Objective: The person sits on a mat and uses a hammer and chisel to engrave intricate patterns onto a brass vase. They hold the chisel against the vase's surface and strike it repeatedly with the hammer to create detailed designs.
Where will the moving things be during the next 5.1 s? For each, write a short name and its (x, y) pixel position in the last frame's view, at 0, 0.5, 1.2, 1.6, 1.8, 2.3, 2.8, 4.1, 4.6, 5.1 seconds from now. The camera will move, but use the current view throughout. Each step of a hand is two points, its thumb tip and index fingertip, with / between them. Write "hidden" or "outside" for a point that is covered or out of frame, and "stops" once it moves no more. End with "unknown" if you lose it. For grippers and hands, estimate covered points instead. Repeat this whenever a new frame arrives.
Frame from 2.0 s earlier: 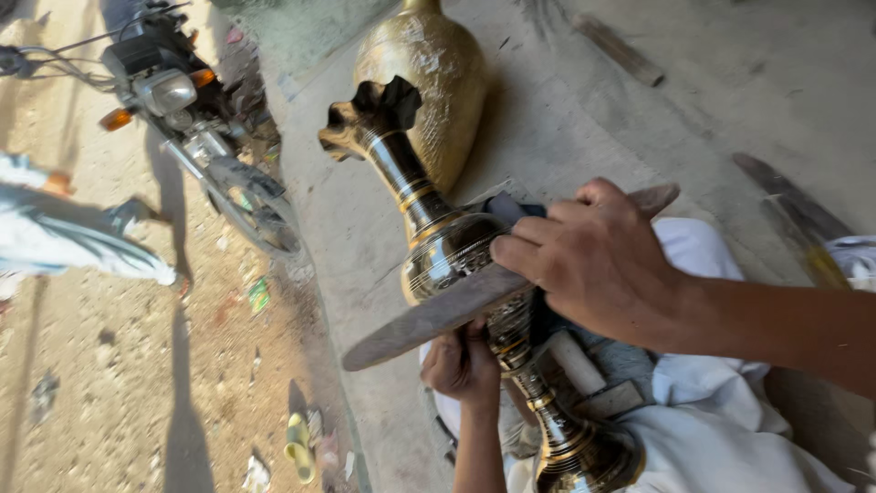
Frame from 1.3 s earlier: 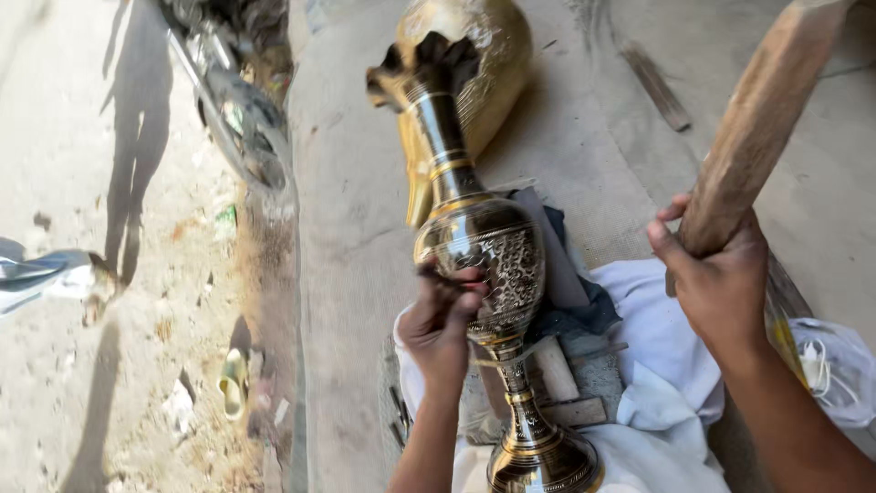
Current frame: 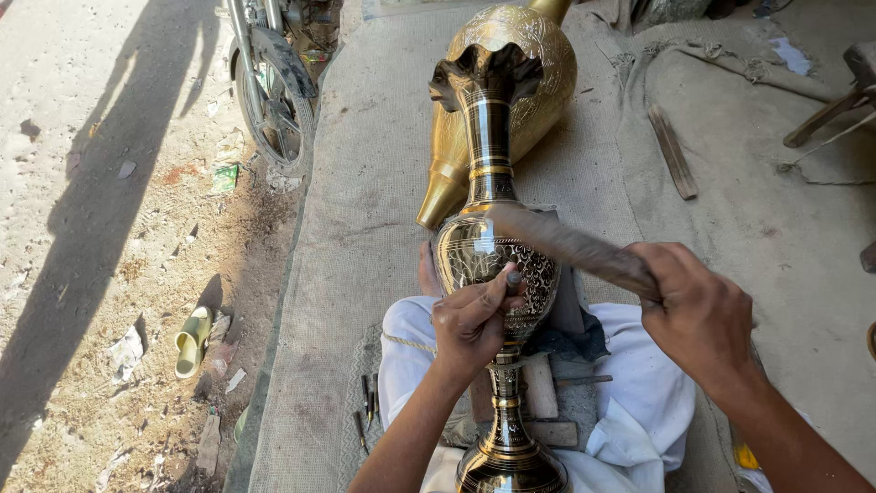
flat wooden mallet stick: (616, 266) (604, 234) (609, 236) (666, 205) (658, 199) (623, 281) (600, 281) (674, 288) (608, 290) (645, 306)
small metal chisel: (512, 279) (514, 278) (528, 270) (536, 275) (534, 274) (509, 282) (391, 260) (516, 279) (525, 296) (530, 297)
left hand: (498, 297)/(514, 265) (496, 300)/(514, 265) (510, 295)/(527, 262) (509, 300)/(530, 265) (508, 298)/(529, 262) (499, 299)/(511, 271) (412, 268)/(387, 236) (509, 305)/(518, 264) (503, 308)/(534, 282) (499, 305)/(536, 283)
right hand: (644, 288)/(636, 252) (630, 255)/(620, 223) (652, 249)/(624, 229) (631, 245)/(647, 221) (630, 251)/(637, 216) (662, 305)/(644, 260) (595, 327)/(609, 293) (618, 327)/(641, 300) (620, 326)/(640, 287) (615, 336)/(629, 317)

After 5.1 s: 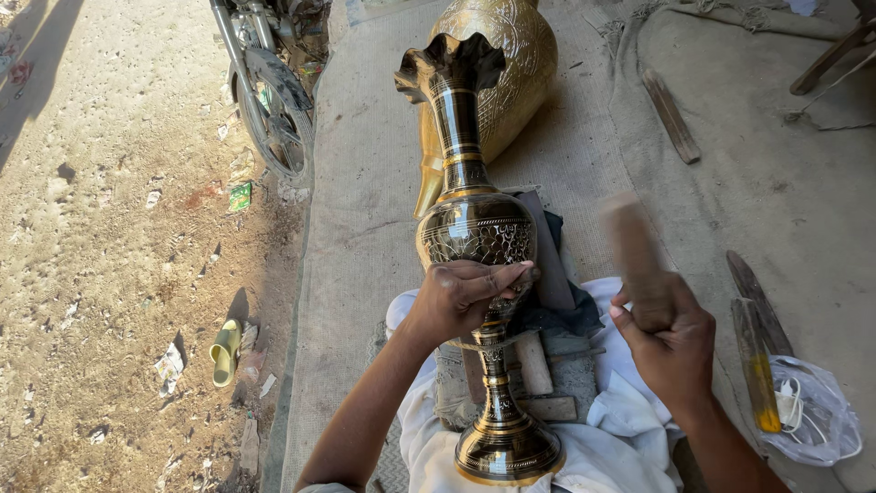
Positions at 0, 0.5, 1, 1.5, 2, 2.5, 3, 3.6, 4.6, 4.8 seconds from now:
flat wooden mallet stick: (643, 274) (614, 297) (638, 298) (707, 286) (646, 308) (698, 306) (629, 296) (732, 295) (646, 297) (647, 296)
small metal chisel: (524, 277) (519, 281) (541, 276) (555, 278) (546, 280) (557, 278) stops
left hand: (496, 288)/(527, 263) (501, 288)/(537, 262) (510, 288)/(540, 264) (515, 300)/(555, 268) (511, 301)/(569, 271) (510, 297)/(560, 271) (536, 296)/(573, 269) (521, 293)/(565, 273) (540, 295)/(561, 284) (540, 293)/(577, 270)
right hand: (616, 307)/(628, 287) (641, 319)/(641, 286) (635, 320)/(654, 291) (644, 319)/(667, 292) (662, 327)/(669, 300) (658, 332)/(682, 306) (651, 332)/(653, 295) (647, 318)/(678, 292) (647, 320)/(658, 297) (649, 323)/(659, 301)

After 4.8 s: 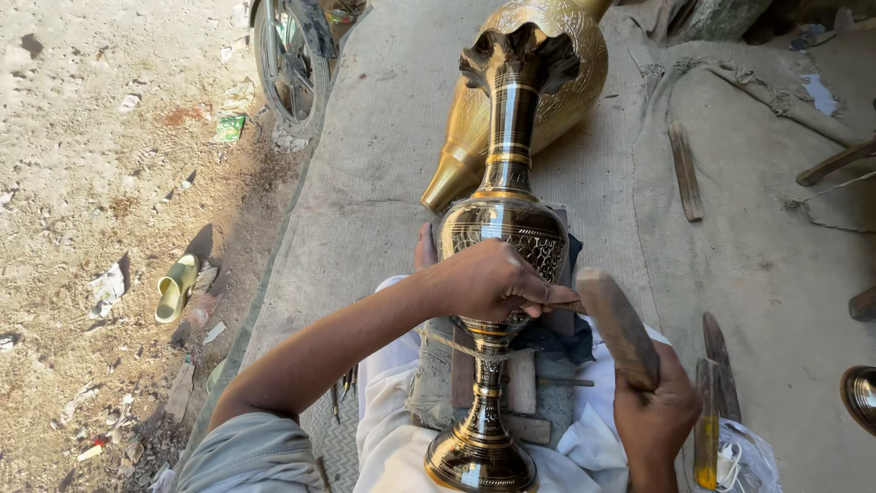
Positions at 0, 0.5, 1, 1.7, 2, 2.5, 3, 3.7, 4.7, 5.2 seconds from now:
flat wooden mallet stick: (627, 338) (643, 339) (708, 349) (729, 366) (646, 344) (639, 333) (628, 327) (551, 303) (553, 296) (535, 293)
small metal chisel: (561, 304) (570, 301) (572, 304) (577, 304) (573, 308) (567, 298) (563, 296) (446, 270) (400, 299) (397, 290)
left hand: (534, 312)/(579, 299) (536, 314)/(583, 299) (537, 312)/(556, 306) (544, 315)/(569, 307) (544, 316)/(572, 307) (548, 312)/(594, 294) (536, 298)/(574, 281) (448, 283)/(458, 259) (413, 277)/(429, 275) (413, 273)/(425, 265)
right hand: (622, 364)/(638, 347) (617, 358)/(641, 343) (621, 357)/(651, 338) (633, 364)/(663, 356) (631, 372)/(654, 360) (629, 350)/(647, 338) (615, 364)/(636, 347) (566, 332)/(571, 282) (564, 288)/(558, 269) (547, 312)/(560, 263)

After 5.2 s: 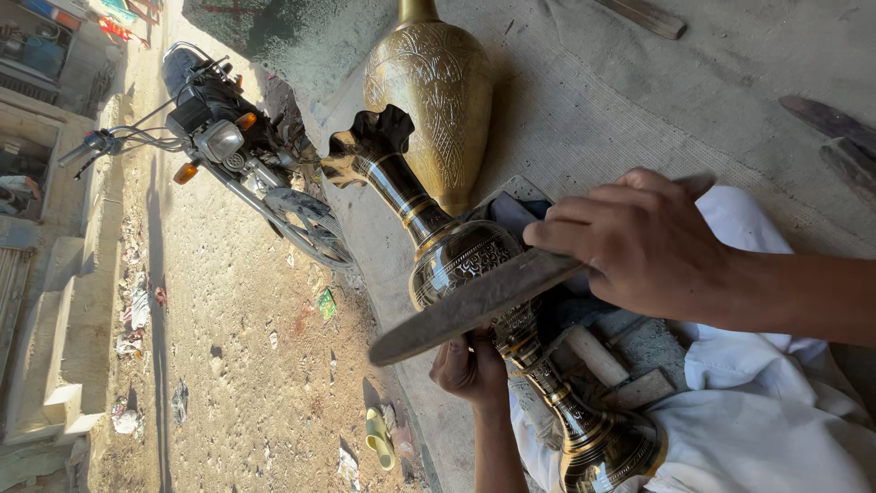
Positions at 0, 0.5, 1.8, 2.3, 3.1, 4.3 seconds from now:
flat wooden mallet stick: (545, 267) (538, 267) (628, 239) (564, 214) (769, 438) (723, 380)
small metal chisel: (468, 344) (468, 325) (504, 324) (510, 293) (445, 342) (446, 318)
left hand: (471, 319)/(468, 309) (476, 319)/(473, 310) (510, 315)/(515, 299) (515, 302)/(500, 286) (464, 342)/(430, 328) (468, 320)/(436, 304)
right hand: (575, 269)/(535, 231) (591, 271)/(551, 227) (670, 238)/(625, 210) (593, 213)/(582, 198) outside outside

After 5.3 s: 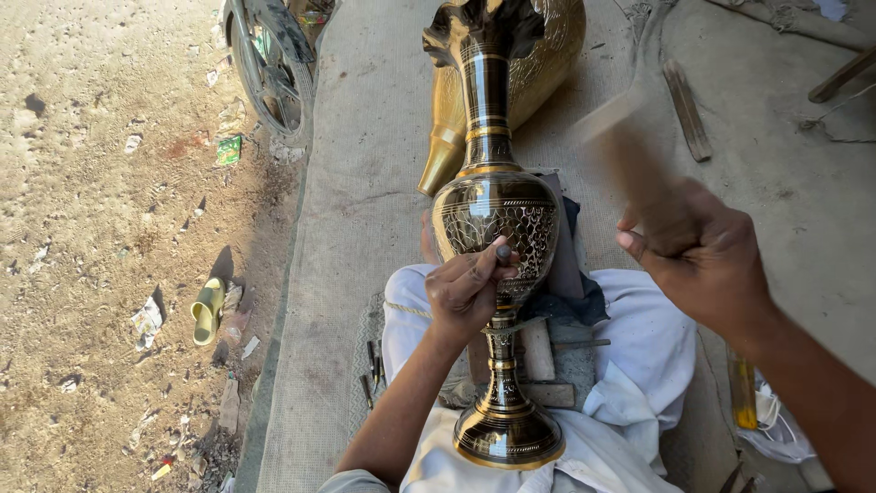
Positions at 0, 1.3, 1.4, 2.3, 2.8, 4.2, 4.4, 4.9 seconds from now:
flat wooden mallet stick: (650, 192) (628, 256) (634, 249) (671, 235) (644, 247) (611, 212) (545, 205) (598, 209)
small metal chisel: (504, 255) (509, 266) (516, 259) (524, 255) (522, 256) (468, 260) (453, 265) (442, 289)
left hand: (488, 268)/(506, 239) (494, 273)/(514, 250) (492, 275)/(514, 249) (504, 273)/(521, 243) (504, 269)/(521, 238) (469, 264)/(466, 238) (458, 267)/(448, 249) (452, 267)/(447, 253)
right hand: (622, 241)/(634, 221) (660, 267)/(647, 234) (654, 262)/(648, 228) (649, 258)/(674, 240) (687, 268)/(670, 238) (625, 221)/(594, 187) (597, 209)/(574, 165) (589, 203)/(570, 187)

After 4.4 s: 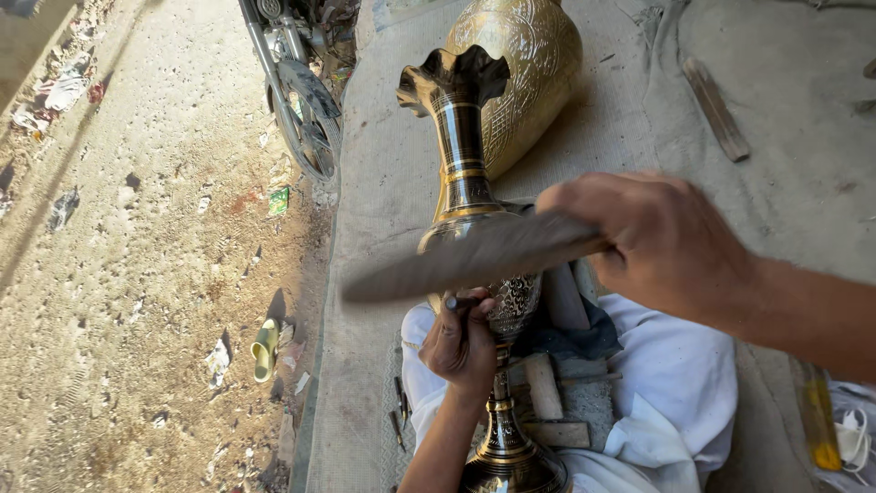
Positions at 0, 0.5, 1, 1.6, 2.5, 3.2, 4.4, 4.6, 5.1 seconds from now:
flat wooden mallet stick: (527, 244) (583, 243) (526, 259) (580, 263) (543, 273) (518, 225) (541, 248) (538, 247) (602, 245)
small metal chisel: (458, 303) (452, 327) (447, 316) (454, 330) (467, 324) (465, 304) (476, 305) (479, 304) (484, 317)
left hand: (467, 303)/(448, 290) (462, 303)/(453, 291) (454, 310)/(440, 293) (456, 311)/(459, 295) (469, 313)/(464, 295) (481, 303)/(453, 293) (487, 303)/(471, 288) (485, 305)/(471, 288) (485, 306)/(488, 291)
right hand: (584, 243)/(548, 204) (575, 236)/(551, 224) (580, 260)/(551, 215) (586, 267)/(554, 234) (585, 279)/(570, 240) (590, 241)/(552, 202) (600, 246)/(554, 200) (599, 242)/(565, 207) (618, 243)/(578, 221)

